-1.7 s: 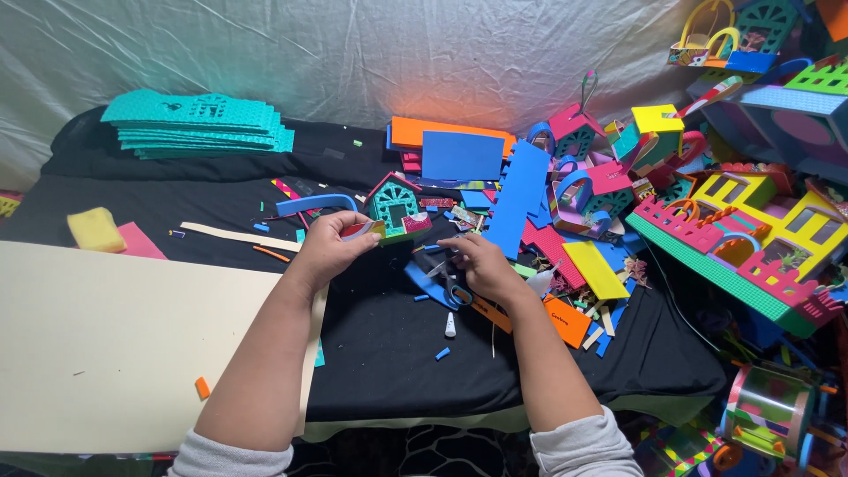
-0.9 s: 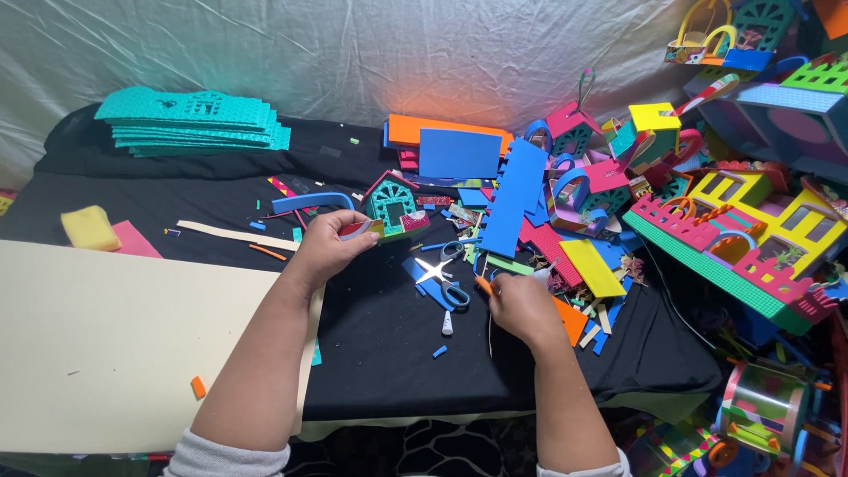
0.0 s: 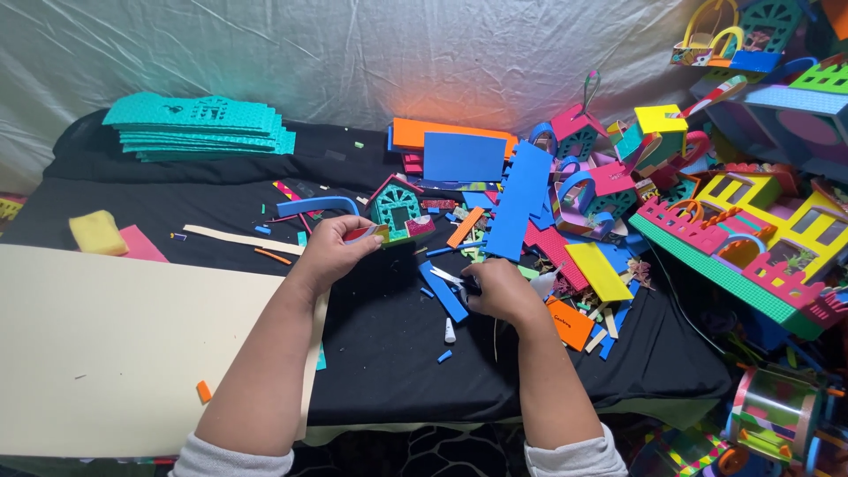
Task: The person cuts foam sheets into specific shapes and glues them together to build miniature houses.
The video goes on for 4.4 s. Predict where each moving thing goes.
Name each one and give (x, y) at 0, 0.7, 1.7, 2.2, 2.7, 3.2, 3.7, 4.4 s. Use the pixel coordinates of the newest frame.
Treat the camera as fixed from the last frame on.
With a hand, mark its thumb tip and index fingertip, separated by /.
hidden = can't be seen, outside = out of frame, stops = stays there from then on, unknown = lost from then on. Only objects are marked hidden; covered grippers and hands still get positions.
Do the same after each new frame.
small teal foam house with pink roof and green base: (396, 213) (397, 212) (400, 212) (401, 212) (409, 214) (415, 212) (415, 207) (424, 213)
scissors with blue-gray handles: (460, 282) (411, 273) (404, 266) (403, 265) (404, 267) (407, 265) stops
right hand: (472, 300)/(464, 272) (403, 296)/(408, 265) (407, 287)/(408, 259) (402, 285)/(406, 260) (393, 287)/(401, 262) (396, 289)/(404, 265) (395, 287)/(404, 267) (396, 285)/(414, 262)

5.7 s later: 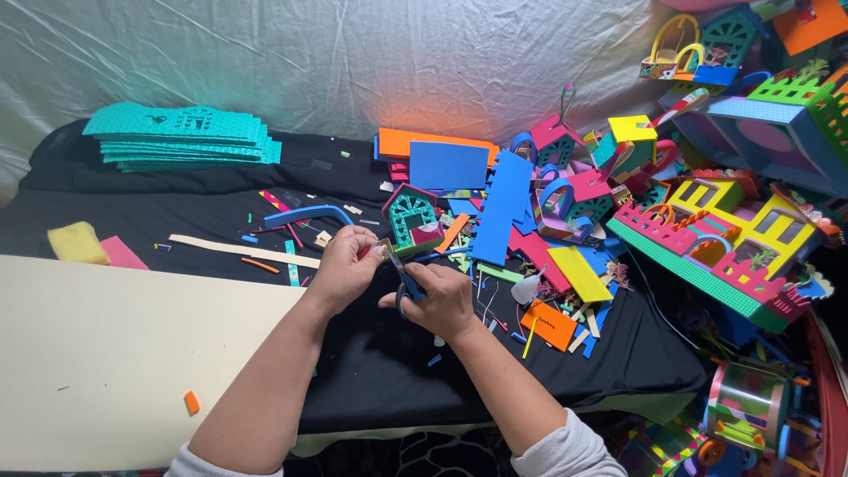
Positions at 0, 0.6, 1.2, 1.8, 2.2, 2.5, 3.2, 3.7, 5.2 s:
small teal foam house with pink roof and green base: (412, 220) (412, 220) (416, 224) (419, 226) (420, 227) (411, 225) (406, 232) (400, 236) (378, 224)
scissors with blue-gray handles: (401, 270) (403, 272) (405, 272) (406, 271) (409, 271) (440, 281) (444, 261) (441, 264) (427, 293)
left hand: (383, 250)/(385, 256) (383, 247)/(384, 253) (384, 251)/(386, 258) (387, 254)/(389, 260) (385, 253)/(387, 260) (381, 245)/(381, 249) (385, 258)/(386, 245) (385, 286)/(396, 266) (381, 253)/(383, 258)
right hand: (381, 295)/(408, 276) (379, 297)/(405, 276) (379, 299)/(403, 281) (377, 298)/(402, 282) (379, 297)/(403, 282) (399, 293)/(422, 262) (418, 264)/(432, 237) (417, 273)/(425, 246) (400, 312)/(415, 282)

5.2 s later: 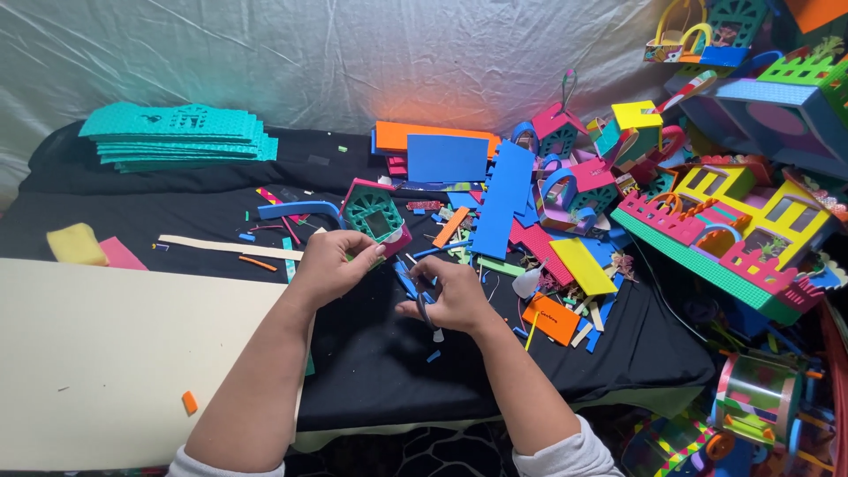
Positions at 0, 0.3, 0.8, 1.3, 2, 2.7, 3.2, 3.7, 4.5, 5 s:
small teal foam house with pink roof and green base: (374, 220) (373, 219) (377, 223) (390, 228) (385, 239) stops
scissors with blue-gray handles: (416, 290) (408, 293) (418, 266) (417, 270) (425, 277) (448, 293) (455, 288) stops
short blue foam strip: (408, 284) (408, 284) (408, 284) (408, 284) (408, 284) (408, 284) (396, 266) (362, 263) (359, 275) (362, 275)
left hand: (377, 249)/(380, 254) (377, 248)/(378, 258) (385, 256)/(384, 265) (367, 274)/(386, 237) (350, 303)/(349, 274) (357, 278)/(353, 277) (368, 250)/(373, 249) (364, 280)/(367, 256) (364, 300)/(364, 274) (362, 300)/(363, 280)
right hand: (397, 308)/(413, 278) (397, 315)/(406, 308) (401, 274)/(409, 254) (411, 271)/(414, 243) (410, 286)/(411, 254) (426, 294)/(431, 272) (436, 261)/(435, 255) (388, 272)/(384, 249) (388, 284)/(376, 265) (390, 287)/(378, 267)

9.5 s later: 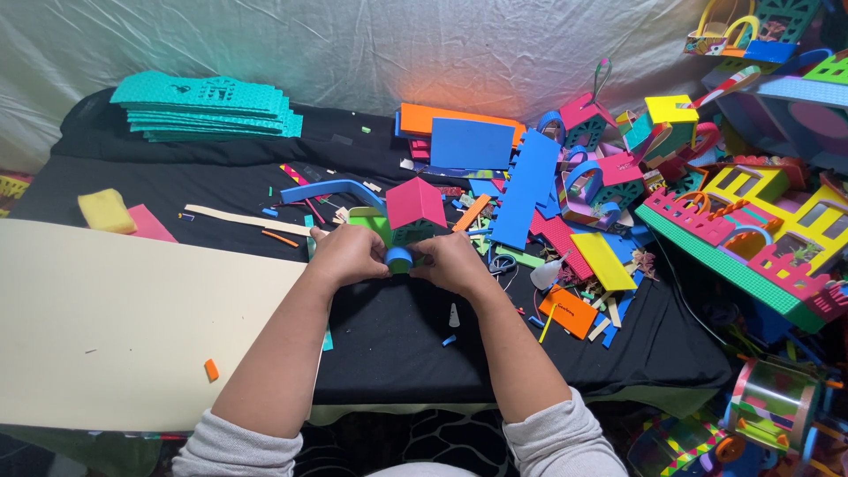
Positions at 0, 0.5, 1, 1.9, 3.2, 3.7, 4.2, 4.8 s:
short blue foam strip: (399, 254) (400, 254) (402, 248) (397, 244) (410, 239) (405, 230) (413, 232) (429, 254)
small white glue bottle: (546, 273) (546, 273) (546, 273) (546, 273) (546, 273) (546, 273) (547, 277) (513, 256)
left hand: (386, 273)/(382, 262) (386, 273)/(384, 262) (394, 261)/(388, 251) (400, 248)/(401, 231) (406, 252)/(409, 235) (398, 242)/(402, 226) (412, 244)/(413, 230) (427, 263)/(430, 256)
right hand: (412, 274)/(410, 255) (411, 266)/(414, 255) (408, 263)/(411, 247) (395, 284)/(398, 241) (422, 247)/(418, 226) (449, 241)/(480, 196) (531, 284)/(557, 273) (516, 265)/(506, 243)

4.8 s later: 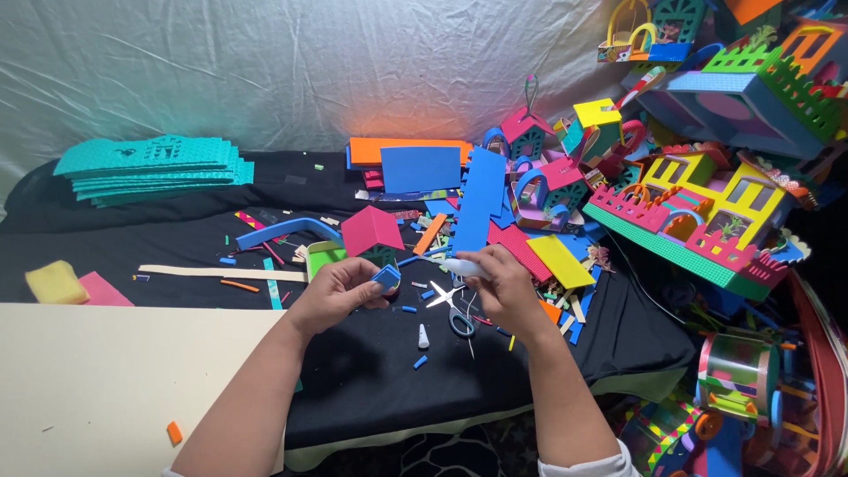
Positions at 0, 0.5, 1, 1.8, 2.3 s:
small white glue bottle: (465, 266) (436, 268) (422, 268) (414, 266) (415, 266)
right hand: (470, 274)/(458, 255) (454, 259)/(433, 251) (438, 254)/(413, 251) (429, 250)/(403, 247) (428, 251)/(404, 247)

